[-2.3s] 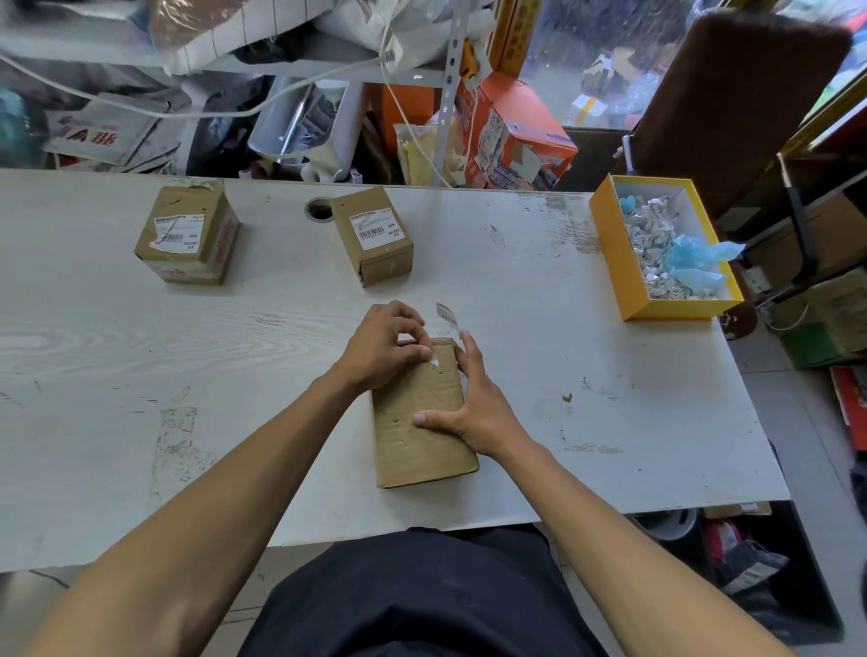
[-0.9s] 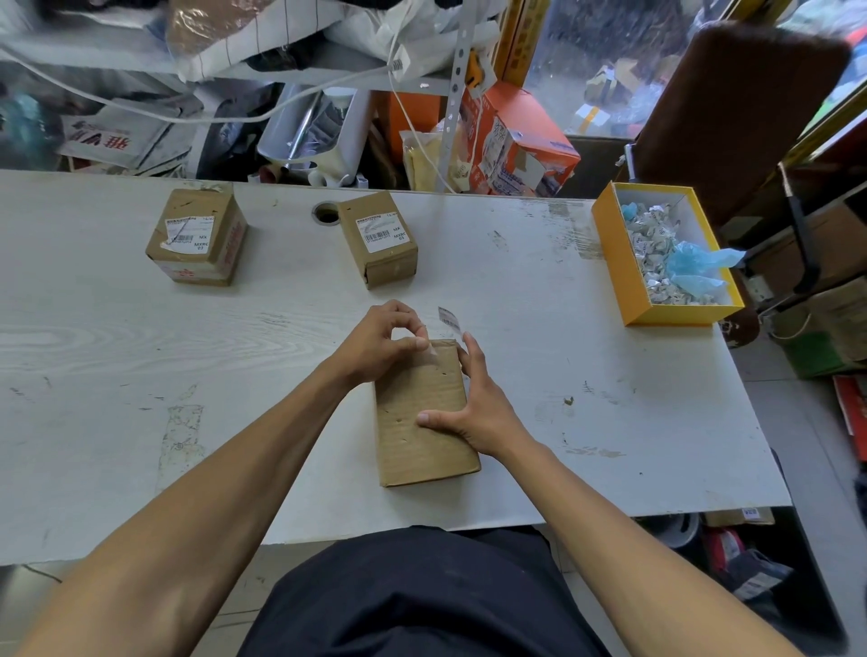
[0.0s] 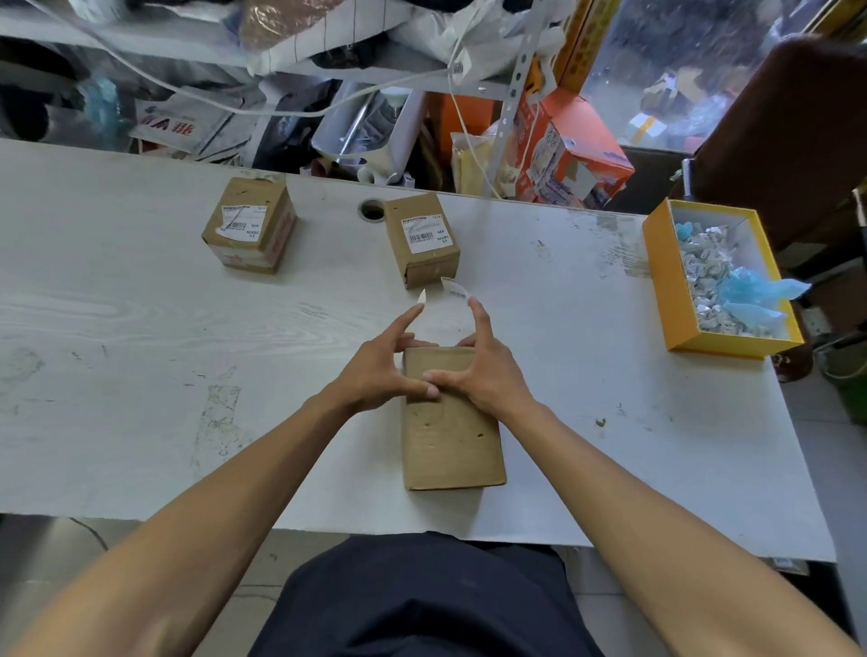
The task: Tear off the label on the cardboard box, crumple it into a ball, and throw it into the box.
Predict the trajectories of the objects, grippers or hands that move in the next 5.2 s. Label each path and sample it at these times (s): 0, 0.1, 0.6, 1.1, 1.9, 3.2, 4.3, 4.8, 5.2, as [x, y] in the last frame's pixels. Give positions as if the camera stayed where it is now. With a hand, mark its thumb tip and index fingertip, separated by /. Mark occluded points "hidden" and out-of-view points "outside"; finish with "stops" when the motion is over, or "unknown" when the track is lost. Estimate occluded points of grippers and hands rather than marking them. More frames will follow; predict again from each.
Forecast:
large brown cardboard box: [451, 420] [451, 419] [453, 422] [453, 421] [454, 424] [451, 422] [457, 415] [457, 411] [454, 397]
white paper label: [455, 287] [458, 285] [490, 289] [487, 303] [480, 313] [461, 316] [530, 326] [487, 323] [492, 317]
left hand: [442, 393]/[423, 305] [440, 376]/[422, 305] [464, 393]/[442, 306] [447, 413]/[417, 315] [466, 409]/[422, 314] [433, 419]/[382, 345] [447, 411]/[390, 332] [466, 473]/[432, 341] [459, 451]/[435, 320]
right hand: [420, 375]/[471, 297] [421, 354]/[473, 293] [458, 380]/[500, 306] [436, 408]/[487, 304] [451, 413]/[502, 322] [447, 407]/[481, 323] [476, 427]/[541, 341] [451, 467]/[497, 337] [445, 445]/[494, 321]

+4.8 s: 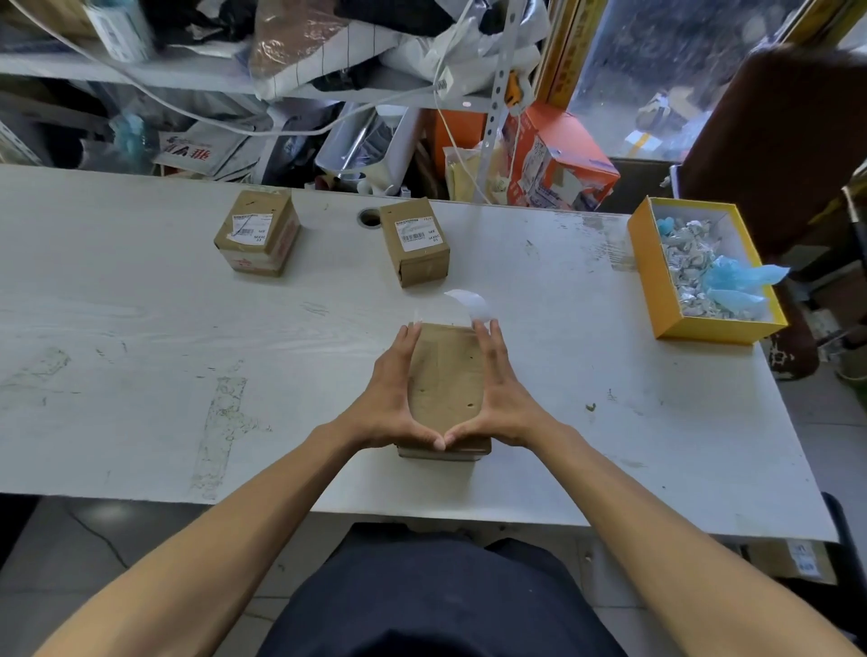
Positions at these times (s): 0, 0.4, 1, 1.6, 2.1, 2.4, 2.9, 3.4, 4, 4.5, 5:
white paper label: [469, 302] [473, 297] [468, 277] [465, 268] [449, 276] [451, 305] [451, 297] [469, 292] [466, 286] [470, 296] [475, 300]
left hand: [452, 441]/[418, 321] [446, 422]/[422, 303] [450, 354]/[416, 275] [449, 309]/[422, 283] [425, 298]/[418, 282] [420, 282]/[419, 276] [446, 268]/[445, 271] [463, 279]/[459, 253] [466, 308]/[464, 283] [466, 285]/[464, 285] [472, 288]/[476, 290]
right hand: [438, 437]/[479, 316] [433, 417]/[476, 302] [438, 353]/[486, 283] [441, 310]/[480, 270] [452, 306]/[462, 270] [462, 281]/[460, 287] [462, 270]/[461, 270] [468, 283]/[466, 283] [470, 281]/[473, 282] [484, 288]/[481, 301] [492, 288]/[491, 297]

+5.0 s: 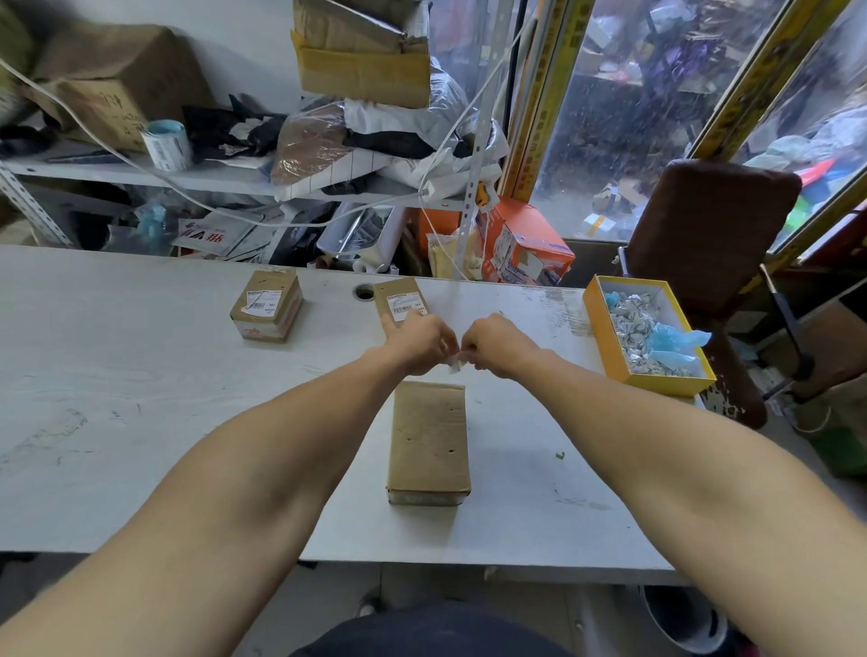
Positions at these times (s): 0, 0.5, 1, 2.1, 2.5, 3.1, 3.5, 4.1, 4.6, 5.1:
white paper label: [455, 360] [443, 356] [449, 354] [467, 361] [473, 362] [550, 341] [677, 320] [707, 292] [704, 297] hidden
left hand: [452, 351]/[456, 352] [449, 342]/[437, 351] [450, 350]/[438, 356] [469, 360]/[455, 367] [470, 354]/[464, 362] [553, 350]/[540, 333] [645, 317]/[649, 318] [694, 301]/[691, 295] [697, 305]/[683, 297] [694, 300]/[686, 305]
right hand: [468, 351]/[468, 358] [455, 349]/[453, 351] [460, 341]/[460, 360] [473, 352]/[474, 369] [475, 365]/[482, 376] [560, 346]/[550, 357] [687, 319]/[684, 333] [718, 290]/[717, 306] [717, 294]/[713, 307] [717, 302]/[716, 310]

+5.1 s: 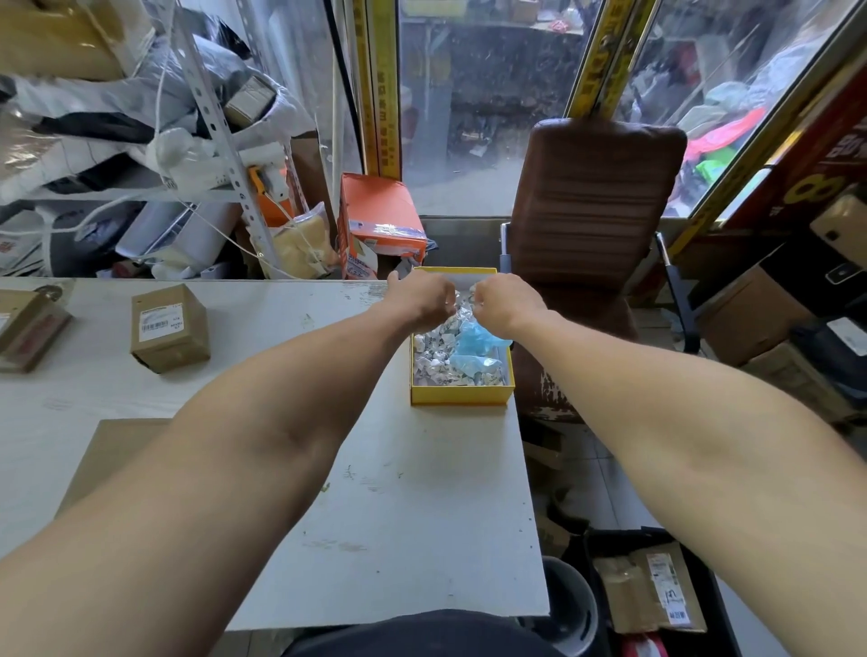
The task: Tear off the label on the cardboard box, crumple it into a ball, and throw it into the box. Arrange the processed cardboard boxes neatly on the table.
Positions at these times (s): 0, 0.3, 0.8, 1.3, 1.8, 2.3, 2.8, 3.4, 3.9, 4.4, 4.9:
large brown cardboard box: [111, 454] [111, 454] [111, 454] [111, 454] [111, 454] [121, 489] [48, 393] [49, 303] [69, 317] [79, 320] [76, 320]
left hand: [454, 301]/[450, 308] [453, 298]/[452, 298] [458, 290]/[451, 293] [355, 376]/[338, 332] [105, 539]/[89, 434] [74, 564]/[78, 470] [5, 464]/outside [1, 353]/[0, 281] [12, 365]/[29, 299] outside/[2, 311] outside
right hand: [483, 302]/[483, 312] [483, 297]/[486, 306] [481, 296]/[484, 303] [398, 352]/[399, 352] [139, 516]/[173, 440] [96, 565]/[123, 473] [29, 456]/[45, 377] [12, 349]/[44, 284] [36, 360]/[66, 308] [56, 354]/[77, 311] [51, 356]/[73, 308]

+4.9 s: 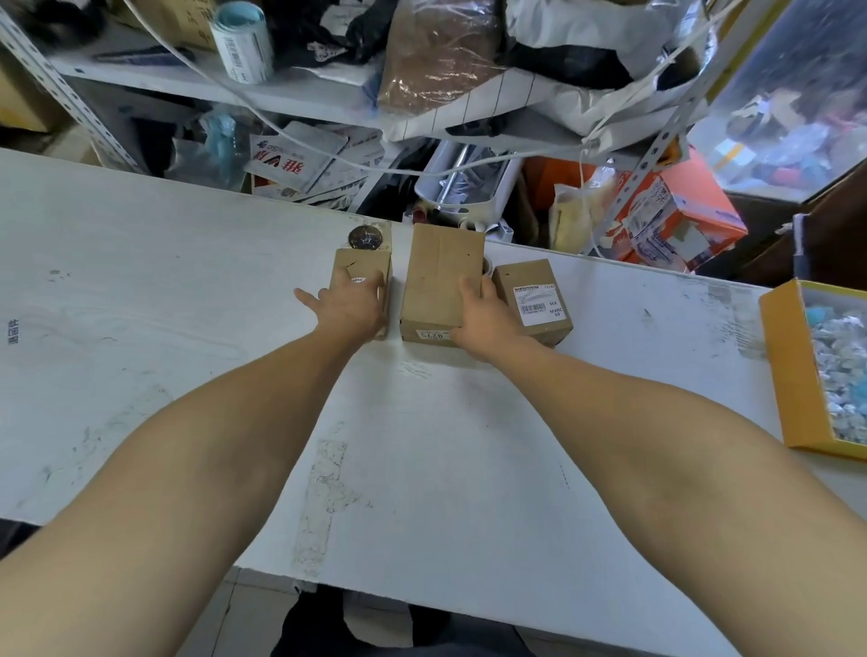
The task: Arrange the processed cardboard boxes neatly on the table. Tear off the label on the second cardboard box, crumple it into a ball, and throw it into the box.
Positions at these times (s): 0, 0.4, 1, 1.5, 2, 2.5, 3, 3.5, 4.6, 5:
small cardboard box with barcode label: [360, 287] [353, 308] [395, 414] [531, 481] [554, 477] [564, 445] [567, 442] [584, 480] [627, 474] [627, 478]
left hand: [374, 309]/[378, 294] [356, 336]/[360, 314] [406, 472]/[399, 420] [549, 549]/[553, 486] [569, 545]/[577, 483] [560, 497]/[558, 446] [563, 495]/[566, 448] [605, 545]/[595, 472] [666, 545]/[638, 471] [649, 544]/[642, 478]
right hand: [453, 330]/[465, 278] [450, 342]/[462, 290] [477, 444]/[491, 383] [526, 554]/[558, 476] [553, 545]/[589, 467] [560, 499]/[600, 435] [578, 496]/[607, 434] [630, 504]/[630, 480] [665, 492]/[657, 469] [666, 486]/[664, 481]

